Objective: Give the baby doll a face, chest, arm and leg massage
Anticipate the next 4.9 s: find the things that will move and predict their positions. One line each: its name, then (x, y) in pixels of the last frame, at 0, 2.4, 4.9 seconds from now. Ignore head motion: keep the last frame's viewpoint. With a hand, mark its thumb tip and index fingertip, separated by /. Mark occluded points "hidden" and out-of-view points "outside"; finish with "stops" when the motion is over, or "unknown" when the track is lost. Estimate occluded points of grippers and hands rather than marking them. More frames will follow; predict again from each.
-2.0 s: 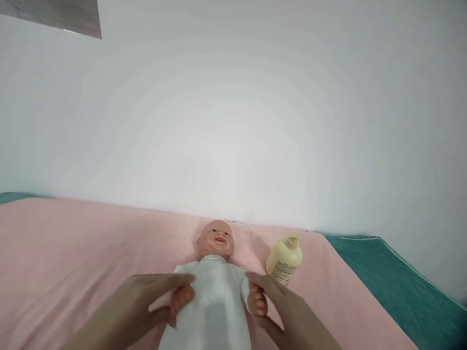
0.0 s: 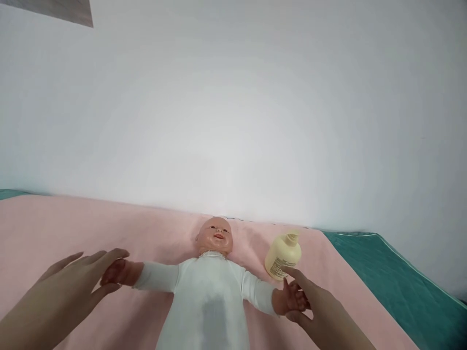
left hand: (113, 271)/(125, 257) (116, 268)/(125, 258) (160, 241)/(163, 234)
right hand: (293, 304)/(279, 276) (304, 313)/(287, 292) (267, 257)/(263, 246)

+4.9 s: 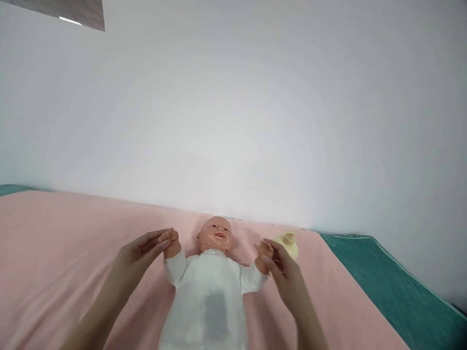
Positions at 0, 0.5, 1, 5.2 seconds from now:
baby doll in white outfit: (210, 302) (211, 294) (211, 302) (204, 318)
left hand: (166, 238)/(167, 231) (189, 226)/(190, 233) (185, 226)/(186, 226) unknown
right hand: (266, 255)/(263, 244) (249, 235)/(243, 243) (252, 242)/(249, 235) outside/(263, 334)

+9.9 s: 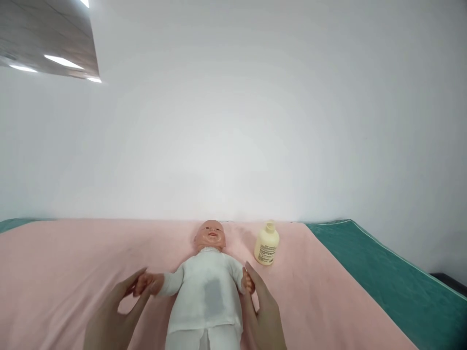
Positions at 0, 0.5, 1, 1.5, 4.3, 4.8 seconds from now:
right hand: (248, 286)/(246, 266) (200, 226)/(200, 227) (259, 283)/(258, 268) (239, 228)/(237, 231) (259, 248)/(257, 248) (264, 256)/(264, 253)

